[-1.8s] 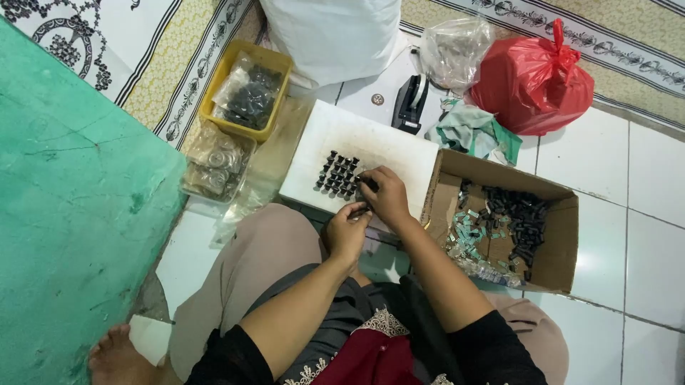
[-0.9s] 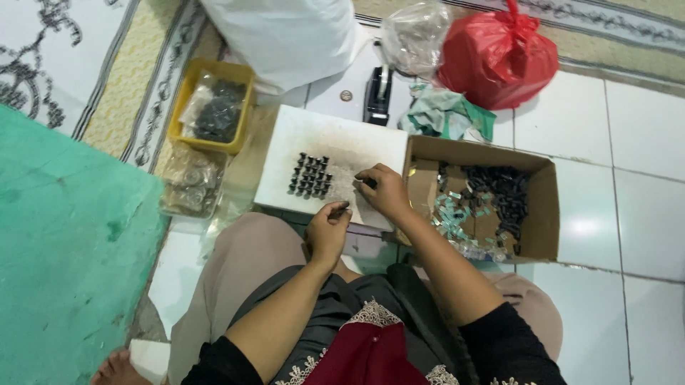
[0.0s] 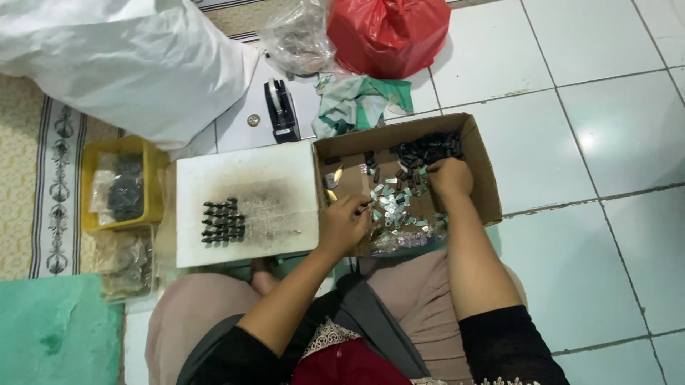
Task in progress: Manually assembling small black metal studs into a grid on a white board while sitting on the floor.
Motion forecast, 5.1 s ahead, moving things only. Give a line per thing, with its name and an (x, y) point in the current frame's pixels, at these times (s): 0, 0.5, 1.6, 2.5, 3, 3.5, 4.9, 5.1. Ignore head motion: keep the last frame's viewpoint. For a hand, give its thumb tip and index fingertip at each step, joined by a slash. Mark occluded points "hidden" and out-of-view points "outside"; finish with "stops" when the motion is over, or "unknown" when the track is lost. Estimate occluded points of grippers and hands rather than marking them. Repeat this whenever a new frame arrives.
small dark rod tool: (361, 210) hidden (350, 197) (276, 268) (250, 255) (251, 250) (266, 250) (271, 253)
small black metal stud: hidden hidden (360, 191) (279, 266) (255, 252) (253, 218) (240, 218) (240, 218)
left hand: (367, 211)/(370, 203) (400, 181)/(400, 175) (354, 201)/(351, 191) (279, 267)/(279, 258) (253, 255)/(255, 246) (255, 247)/(256, 239) (272, 249)/(270, 242) (278, 252)/(277, 244)
right hand: (431, 173)/(429, 171) (435, 175)/(433, 179) (362, 190)/(364, 187) (276, 269)/(273, 267) (251, 256)/(252, 242) (257, 220)/(256, 212) (308, 200)/(302, 191) (375, 176)/(372, 166)

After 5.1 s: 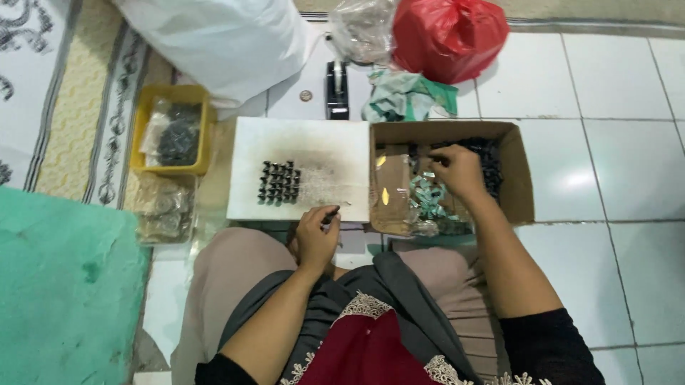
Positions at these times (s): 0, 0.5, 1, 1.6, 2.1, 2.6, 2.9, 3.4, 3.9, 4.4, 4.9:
small dark rod tool: (330, 216) (368, 220) (430, 187) (411, 175) (407, 181) (409, 184) (412, 208) (416, 210) (413, 205) (366, 218) (324, 236)
small black metal stud: hidden hidden hidden hidden hidden hidden hidden hidden (449, 156) (406, 205) (334, 237)
left hand: (337, 216)/(337, 209) (372, 219)/(377, 211) (438, 188)/(441, 182) (421, 170)/(413, 168) (417, 178)/(411, 176) (420, 188)/(409, 175) (419, 210)/(417, 199) (420, 210)/(422, 200) (416, 210)/(417, 193) (380, 214)/(374, 209) (328, 231)/(329, 228)
right hand: (434, 163)/(432, 153) (475, 175)/(474, 170) (468, 178)/(465, 179) (435, 160)/(432, 154) (424, 160)/(425, 159) (428, 158)/(431, 156) (425, 162)/(424, 158) (425, 160)/(429, 158) (440, 153)/(444, 151) (405, 207)/(407, 206) (337, 236)/(339, 235)

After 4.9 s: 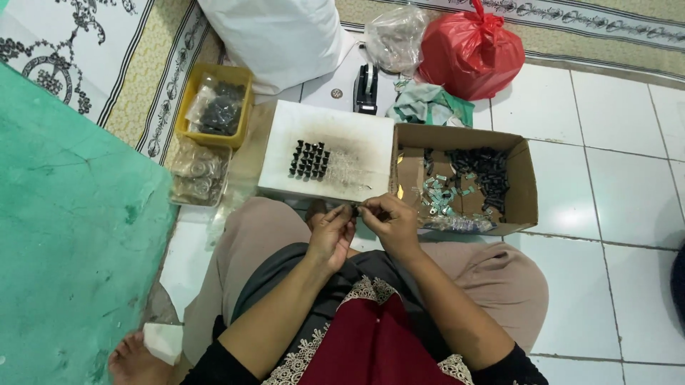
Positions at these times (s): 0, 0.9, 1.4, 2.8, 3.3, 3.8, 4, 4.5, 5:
small dark rod tool: (345, 213) (329, 197) (337, 200) (338, 200) (354, 209) (399, 213) (430, 197) (448, 183) (451, 180)
small black metal stud: (356, 211) (338, 191) (348, 163) (333, 155) stops
left hand: (349, 208)/(350, 207) (332, 189)/(335, 189) (350, 196)/(345, 194) (349, 199)/(346, 195) (364, 210)/(360, 202) (407, 213)/(409, 207) (438, 198)/(441, 193) (452, 185)/(451, 181) (463, 179)/(455, 173)
right hand: (362, 206)/(363, 205) (336, 194)/(341, 185) (351, 163)/(354, 159) (348, 155)/(344, 147) (470, 164)/(471, 154) (489, 179)/(489, 172) (482, 181)/(480, 175) (473, 181)/(470, 177) (463, 182)/(462, 178)

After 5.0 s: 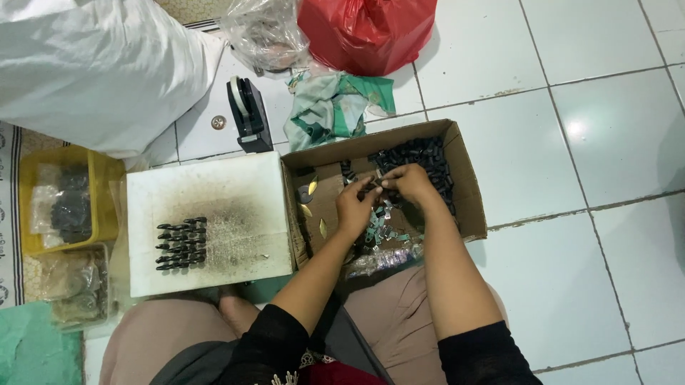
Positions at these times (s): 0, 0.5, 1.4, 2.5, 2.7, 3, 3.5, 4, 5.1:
small dark rod tool: (366, 190) (360, 220) (373, 246) (373, 246) (373, 246) (375, 247) (375, 247) (313, 242) (232, 321)
small black metal stud: hidden hidden hidden hidden hidden hidden hidden (377, 169) (235, 328)
left hand: (378, 187)/(371, 179) (374, 223)/(369, 215) (375, 250)/(377, 242) (376, 249)/(377, 241) (375, 249)/(377, 241) (376, 251)/(377, 243) (376, 251)/(377, 242) (328, 245)/(321, 235) (250, 327)/(240, 310)
right hand: (386, 183)/(385, 177) (384, 168)/(380, 160) (377, 170)/(377, 168) (382, 167)/(384, 161) (380, 172)/(382, 166) (387, 163)/(385, 157) (367, 173)/(370, 168) (366, 167)/(369, 163) (232, 327)/(233, 327)

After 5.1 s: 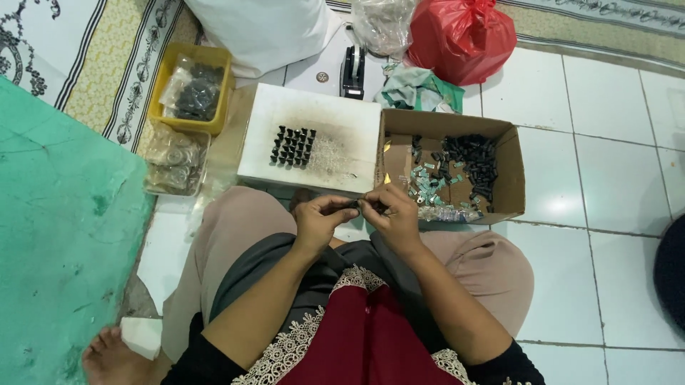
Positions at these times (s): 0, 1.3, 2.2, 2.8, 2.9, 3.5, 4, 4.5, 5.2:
small dark rod tool: (345, 205) (307, 190) (314, 193) (351, 207) (364, 207) hidden hidden (418, 168) (343, 215)
small black metal stud: (359, 203) (322, 170) (314, 172) stops
small black metal stud: hidden hidden hidden hidden hidden hidden hidden (434, 164) (372, 203)
left hand: (360, 211)/(351, 200) (313, 192)/(313, 184) (322, 194)/(322, 189) (359, 210)/(361, 198) (370, 210)/(376, 201) (438, 170)/(445, 163) (429, 168)/(433, 164) (424, 169)/(421, 167) (358, 222)/(348, 212)
right hand: (362, 198)/(363, 198) (325, 172)/(326, 168) (330, 175)/(330, 169) (470, 165)/(471, 159) (469, 171)/(470, 166) (447, 170)/(446, 159) (454, 167)/(450, 161) (434, 166)/(433, 162) (368, 202)/(368, 199)

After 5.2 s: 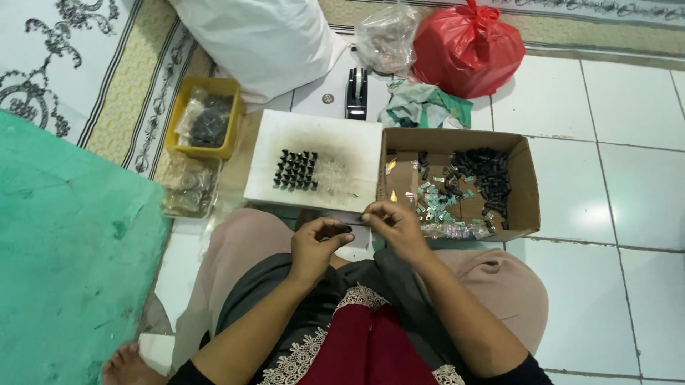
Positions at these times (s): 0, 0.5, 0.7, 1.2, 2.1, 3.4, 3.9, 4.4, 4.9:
small dark rod tool: (338, 230) (326, 225) (321, 223) (316, 221) (310, 210) (333, 221) (399, 212) hidden hidden
small black metal stud: (366, 217) (338, 222) (333, 220) (328, 216) (325, 184) (317, 184) stops
left hand: (353, 237)/(343, 226) (338, 228)/(332, 220) (334, 226)/(328, 219) (329, 224)/(326, 215) (321, 208)/(318, 202) (343, 222)/(343, 215) (406, 213)/(410, 209) (450, 187)/(450, 181) (442, 182)/(448, 170)
right hand: (363, 216)/(363, 213) (339, 219)/(341, 217) (332, 219)/(333, 216) (330, 219)/(328, 215) (329, 185)/(329, 180) (413, 179)/(410, 171) (468, 185)/(466, 177) (460, 185)/(452, 178) (445, 176)/(448, 173)

